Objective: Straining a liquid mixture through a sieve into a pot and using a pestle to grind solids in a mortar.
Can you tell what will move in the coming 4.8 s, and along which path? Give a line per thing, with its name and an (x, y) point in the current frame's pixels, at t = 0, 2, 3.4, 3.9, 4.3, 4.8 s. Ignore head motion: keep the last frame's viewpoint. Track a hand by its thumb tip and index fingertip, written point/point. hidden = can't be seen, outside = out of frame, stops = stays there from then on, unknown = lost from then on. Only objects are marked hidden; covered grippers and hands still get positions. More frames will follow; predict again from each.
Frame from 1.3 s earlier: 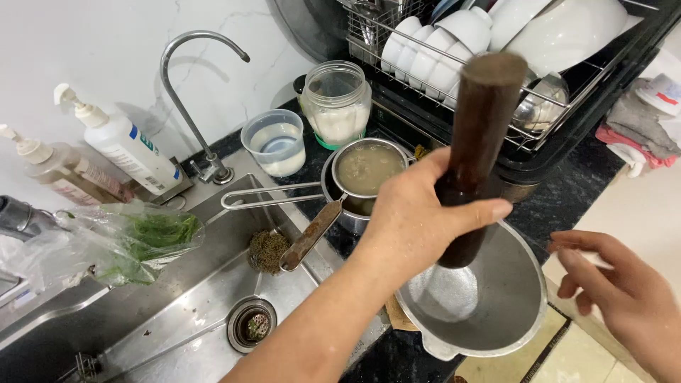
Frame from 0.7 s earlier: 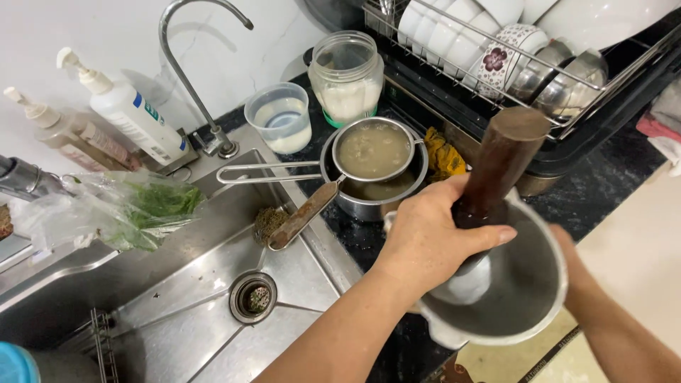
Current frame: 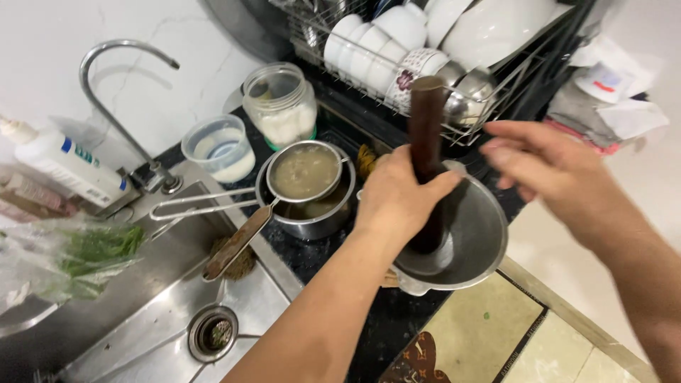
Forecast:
dark wooden pestle: (427, 170) (434, 183) stops
metal spoon: hidden hidden hidden hidden (199, 19) (228, 117)
right hand: (496, 156)/(490, 131) (442, 162)/(457, 136) unknown

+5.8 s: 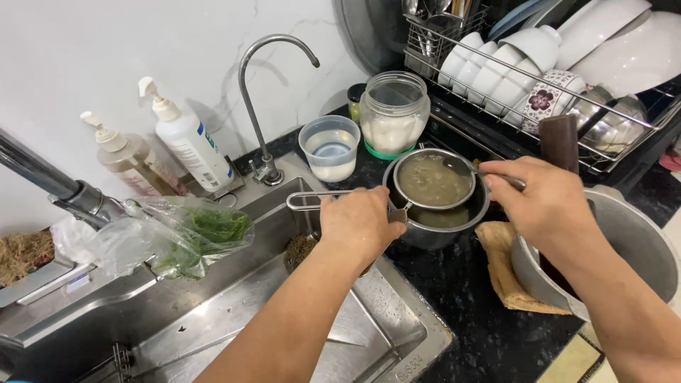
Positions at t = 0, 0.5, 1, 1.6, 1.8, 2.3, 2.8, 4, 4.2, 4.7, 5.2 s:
metal spoon: (481, 173) (477, 173) (459, 192) (465, 194) (460, 182) (486, 179) (492, 176) (495, 189) (484, 177) (461, 200) (457, 208)
left hand: (403, 228)/(382, 201) (404, 228)/(398, 204) (404, 226)/(402, 203) (404, 227)/(400, 204) (404, 228)/(401, 204) (402, 226)/(400, 204) (402, 227)/(399, 203) (401, 230)/(399, 205) (397, 226)/(396, 203) (393, 225)/(396, 204) (407, 229)/(407, 207)
right hand: (489, 180)/(484, 168) (484, 176)/(480, 170) (466, 195)/(460, 189) (470, 197)/(460, 190) (469, 187)/(458, 178) (489, 178)/(480, 175) (501, 171)/(491, 170) (506, 180)/(492, 183) (496, 177)/(486, 173) (463, 203)/(457, 195) (456, 214)/(453, 201)

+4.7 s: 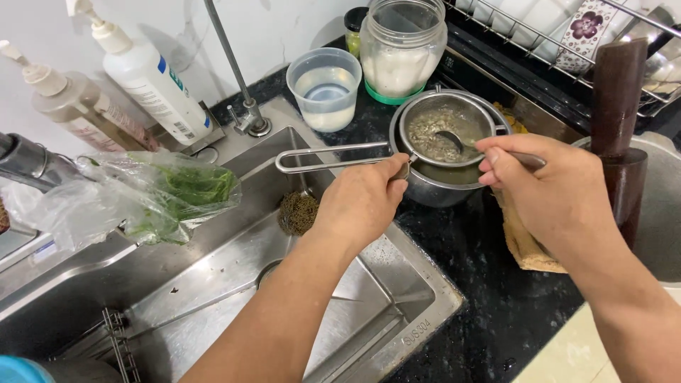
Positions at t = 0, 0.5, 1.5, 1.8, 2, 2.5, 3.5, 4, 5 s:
metal spoon: (487, 151) (484, 162) (481, 146) (477, 142) (478, 146) (475, 144) (496, 117) (499, 114) (499, 143)
left hand: (401, 184)/(404, 158) (419, 189)/(417, 162) stops
right hand: (491, 155)/(482, 145) (483, 170)/(479, 152) (490, 153)/(479, 140) (484, 149)/(476, 137) (479, 149)/(478, 141) (475, 149)/(471, 144) (497, 127)/(485, 118) (507, 119)/(495, 110) (509, 134)/(500, 132)

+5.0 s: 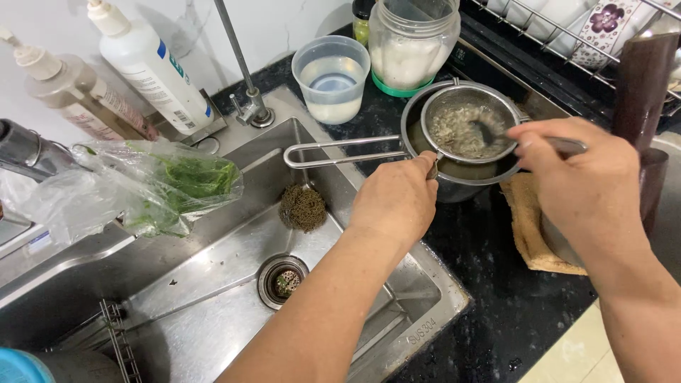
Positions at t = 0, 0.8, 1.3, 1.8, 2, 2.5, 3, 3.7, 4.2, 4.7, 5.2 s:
metal spoon: (524, 139) (536, 129) (542, 114) (499, 133) (492, 137) (498, 136) (501, 148) (503, 144) (494, 146) (531, 135) (516, 135)
right hand: (536, 130)/(526, 128) (549, 126)/(532, 123) (547, 115)/(529, 115) (503, 134)/(494, 129) (493, 135)/(485, 132) (500, 141)/(491, 135) (504, 155)/(492, 148) (513, 145)/(500, 137) (496, 146)/(483, 132) (539, 128)/(522, 128) (537, 124)/(518, 125)

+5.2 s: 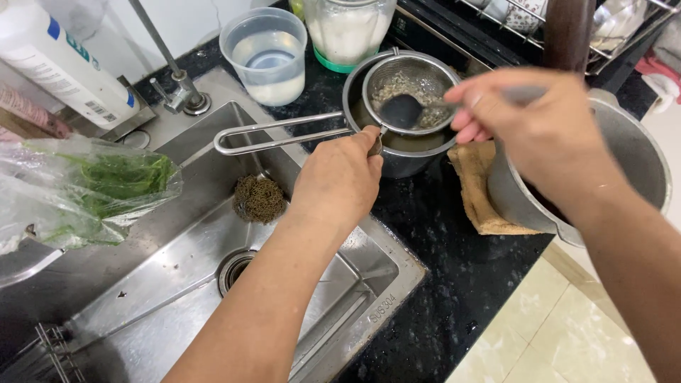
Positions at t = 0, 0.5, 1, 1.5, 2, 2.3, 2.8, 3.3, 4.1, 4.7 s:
metal spoon: (458, 102) (468, 113) (468, 112) (464, 109) (464, 107) (451, 106) (475, 90) (455, 108) (465, 91) (448, 93)
right hand: (475, 89)/(459, 92) (480, 105)/(463, 105) (484, 102)/(466, 104) (483, 100)/(462, 102) (479, 101)/(459, 101) (463, 108)/(443, 101) (479, 84)/(462, 95) (463, 106)/(446, 103) (475, 80)/(457, 89) (450, 99)/(436, 89)

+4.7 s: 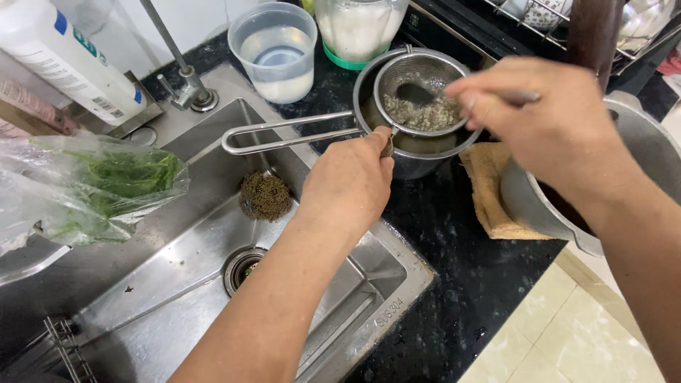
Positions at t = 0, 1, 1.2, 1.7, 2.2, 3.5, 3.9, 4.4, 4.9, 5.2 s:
metal spoon: (466, 96) (479, 95) (495, 76) (494, 89) (486, 104) (507, 76) (464, 97) (498, 87) (490, 104) (488, 107)
right hand: (468, 102)/(453, 91) (487, 78)/(469, 89) (507, 66)/(485, 80) (492, 94)/(478, 89) (488, 93)/(470, 103) (522, 79)/(502, 76) (483, 96)/(466, 87) (502, 84)/(489, 84) (492, 105)/(474, 107) (494, 102)/(475, 102)

